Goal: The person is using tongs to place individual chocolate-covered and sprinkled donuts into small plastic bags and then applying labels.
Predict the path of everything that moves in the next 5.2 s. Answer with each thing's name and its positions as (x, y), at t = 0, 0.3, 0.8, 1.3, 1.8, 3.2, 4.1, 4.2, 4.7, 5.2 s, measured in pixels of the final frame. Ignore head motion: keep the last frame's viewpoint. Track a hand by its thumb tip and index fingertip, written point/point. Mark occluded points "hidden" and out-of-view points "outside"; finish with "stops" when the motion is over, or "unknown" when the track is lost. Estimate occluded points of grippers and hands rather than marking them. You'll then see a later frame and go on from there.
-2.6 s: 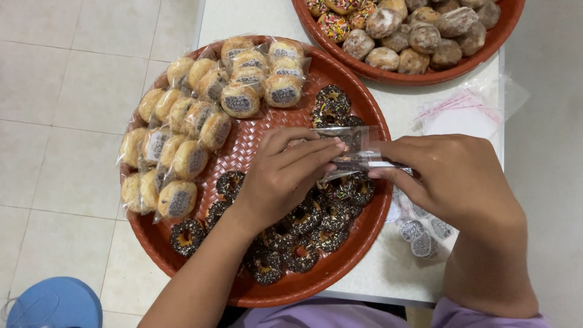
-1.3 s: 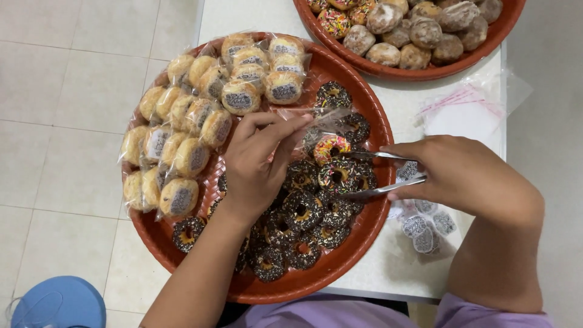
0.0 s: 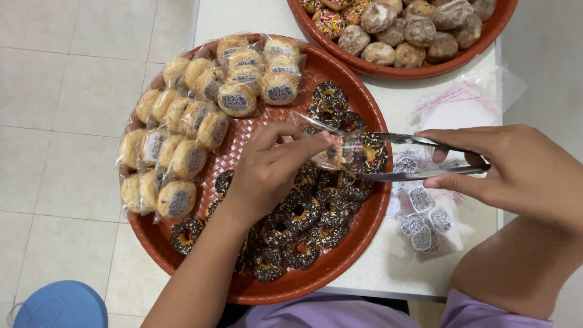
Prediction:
metal tongs: (419, 157) (416, 158) (406, 156) (395, 157) (397, 155) (400, 156) (398, 156) (396, 156) (398, 152) (392, 156)
small clear plastic bag: (323, 141) (325, 143) (329, 144) (327, 144) (330, 144) (344, 148) (353, 151) (356, 151) (352, 145) (351, 151)
chocolate donut with sprinkles: (365, 153) (362, 155) (356, 152) (349, 153) (351, 152) (347, 153) (349, 153) (350, 153) (345, 148) (340, 152)
left hand: (308, 144)/(324, 138) (313, 149)/(329, 140) (319, 156)/(334, 145) (338, 169)/(342, 151) (325, 158)/(343, 149) (345, 169)/(335, 135) (347, 171)/(336, 133) (348, 172)/(338, 134) (333, 155)/(317, 144) (337, 155)/(330, 154)
right hand: (434, 187)/(418, 135) (428, 189)/(413, 135) (419, 182)/(411, 135) (404, 183)/(401, 136) (408, 180)/(406, 133) (411, 182)/(409, 133) (406, 180)/(406, 133) (402, 182)/(405, 135) (409, 174)/(409, 129) (400, 178)/(397, 133)

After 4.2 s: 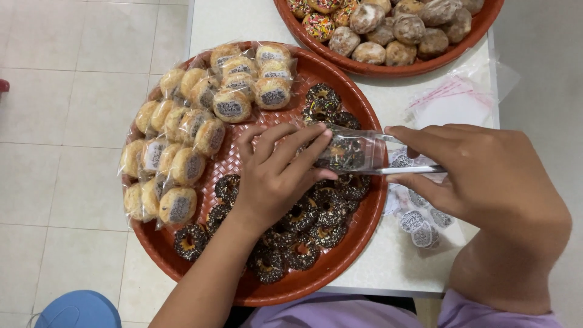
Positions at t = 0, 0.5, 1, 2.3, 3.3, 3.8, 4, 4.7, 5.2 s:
metal tongs: (386, 153) (388, 149) (381, 153) (383, 156) (383, 156) (376, 156) (371, 151) (378, 151) (373, 149)
small clear plastic bag: (346, 150) (342, 145) (341, 151) (338, 155) (332, 154) (325, 149) (322, 148) (319, 145) (317, 142)
chocolate donut with sprinkles: (341, 152) (336, 147) (331, 152) (330, 155) (326, 154) (316, 150) (315, 148) (312, 146) (311, 144)
left hand: (340, 171)/(327, 135) (323, 155)/(309, 145) (326, 155)/(322, 154) (322, 155)/(321, 161) (318, 153)/(320, 160) (307, 145)/(306, 156) (307, 144)/(311, 148) (301, 140)/(305, 137) (299, 138)/(301, 143)
right hand: (393, 179)/(395, 132) (400, 170)/(398, 126) (391, 174)/(386, 131) (394, 174)/(383, 126) (402, 179)/(405, 168) (391, 167)/(378, 156) (424, 147)/(368, 142) (391, 190)/(377, 145) (386, 171)/(368, 119)

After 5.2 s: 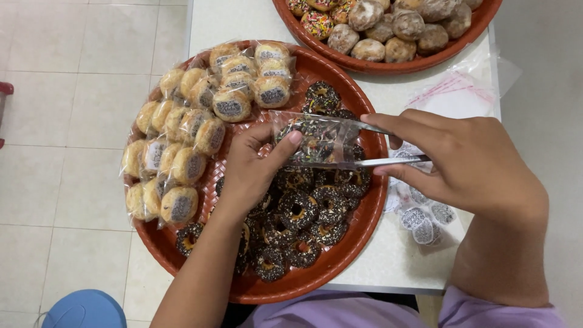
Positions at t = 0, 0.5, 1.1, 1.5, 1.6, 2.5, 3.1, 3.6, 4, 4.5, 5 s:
metal tongs: (372, 146) (373, 143) (378, 147) (378, 148) (378, 145) (397, 142) (392, 147) (408, 76) (364, 103) (361, 111) (365, 102)
small clear plastic bag: (315, 140) (317, 137) (330, 147) (328, 150) (326, 147) (320, 140) (317, 143) (302, 128) (312, 142) (312, 143) (317, 149)
chocolate donut with sprinkles: (310, 142) (311, 139) (316, 149) (312, 151) (310, 149) (305, 145) (301, 147) (290, 138) (303, 151) (303, 151) (315, 153)
left hand: (297, 136)/(299, 141) (296, 137)/(294, 127) (323, 174)/(308, 122) (320, 176)/(308, 130) (321, 172)/(307, 128) (319, 169)/(299, 117) (320, 168)/(298, 120) (315, 156)/(287, 113) (332, 171)/(297, 129) (335, 176)/(305, 125) (307, 147)/(309, 128)
right hand: (384, 168)/(365, 116) (384, 165)/(369, 116) (393, 164)/(375, 123) (388, 169)/(375, 124) (385, 169)/(374, 122) (406, 158)/(395, 127) (402, 164)/(390, 129) (436, 87)/(398, 108) (346, 138)/(352, 140) (338, 141)/(338, 140) (346, 131)/(343, 135)

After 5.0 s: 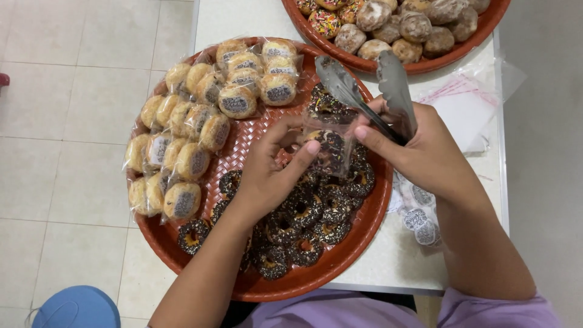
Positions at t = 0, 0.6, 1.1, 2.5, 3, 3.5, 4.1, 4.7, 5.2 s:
metal tongs: (375, 100) (413, 75) (488, 54) (487, 57) (469, 66) (470, 63) (493, 58) (510, 68) (384, 113)
small clear plastic bag: (326, 146) (280, 110) (273, 108) (277, 101) stops
chocolate donut with sprinkles: (323, 149) (280, 115) (272, 112) (277, 104) stops
small clear plastic bag: hidden hidden hidden hidden (446, 110) (447, 114) (450, 107) (418, 108) (333, 167)
left hand: (316, 143)/(317, 125) (259, 110)/(255, 107) (254, 112)/(254, 108) (254, 103)/(252, 99) (246, 106)/(238, 93) (238, 107)/(239, 97) (241, 108)/(242, 100) (286, 134)/(282, 120) (319, 157)/(334, 151)
right hand: (355, 129)/(352, 133) (391, 109)/(379, 104) (449, 81)/(442, 81) (460, 99)/(483, 85) (451, 113)/(470, 99) (456, 108)/(468, 93) (473, 97)/(487, 86) (438, 103)/(459, 89) (341, 155)/(346, 145)

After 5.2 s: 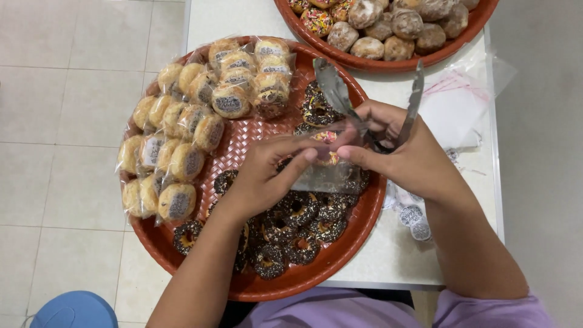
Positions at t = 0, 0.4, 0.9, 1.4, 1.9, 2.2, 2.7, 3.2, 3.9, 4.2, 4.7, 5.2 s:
metal tongs: (378, 109) (449, 87) (428, 106) (394, 133) (363, 146) (358, 153) (365, 136) (375, 138) (378, 129) (375, 141) (378, 136) (368, 143)
small clear plastic bag: (328, 164) (310, 120) (327, 128) (319, 132) (325, 143) (333, 155) (333, 128) (336, 136) (336, 134) (338, 133) (340, 139) (338, 141)
left hand: (314, 155)/(329, 148) (292, 133)/(297, 129) (300, 140)/(296, 134) (302, 139)/(296, 139) (315, 149)/(311, 143) (320, 156)/(318, 146) (291, 135)/(275, 125) (303, 138)/(303, 123) (310, 157)/(305, 111) (312, 160)/(308, 110) (314, 164)/(312, 113) (314, 152)/(319, 122)
right hand: (336, 152)/(340, 142) (517, 72)/(396, 96) (426, 124)/(428, 100) (407, 144)/(409, 124) (373, 155)/(371, 136) (375, 162)/(363, 139) (379, 152)/(370, 126) (385, 153)/(381, 127) (385, 147)/(380, 112) (386, 152)/(371, 128) (385, 150)/(371, 117) (377, 159)/(363, 125)

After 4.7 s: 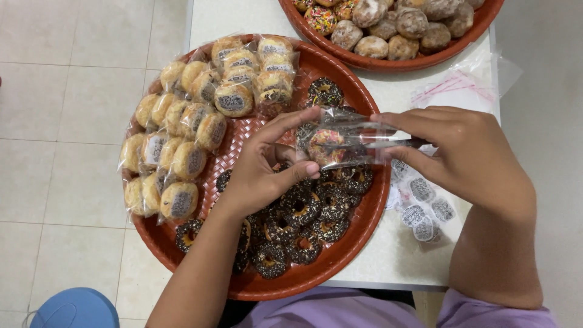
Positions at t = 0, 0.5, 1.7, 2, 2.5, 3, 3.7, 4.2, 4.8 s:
metal tongs: (383, 137) (372, 144) (379, 153) (374, 153) (402, 146) (389, 154) (402, 147) (444, 133) (443, 133)
small clear plastic bag: (344, 139) (342, 142) (313, 109) (313, 111) (311, 110) (312, 110) (318, 113) (328, 124) (329, 132)
rainbow sprinkle donut: (327, 148) (327, 148) (327, 148) (327, 148) (353, 138) (342, 150) (349, 143) (378, 128) (376, 130)
left hand: (317, 164)/(316, 113) (318, 153)/(324, 122) (281, 120)/(285, 108) (285, 122)/(288, 109) (281, 121)/(284, 108) (281, 121)/(286, 109) (288, 124)/(292, 108) (298, 131)/(303, 115) (301, 135)/(309, 120)
right hand: (389, 151)/(376, 117) (381, 160)/(367, 126) (379, 177)/(377, 136) (375, 173)/(379, 140) (409, 170)/(417, 133) (386, 179)/(398, 145) (409, 169)/(420, 148) (459, 168)/(448, 115) (458, 165)/(445, 114)

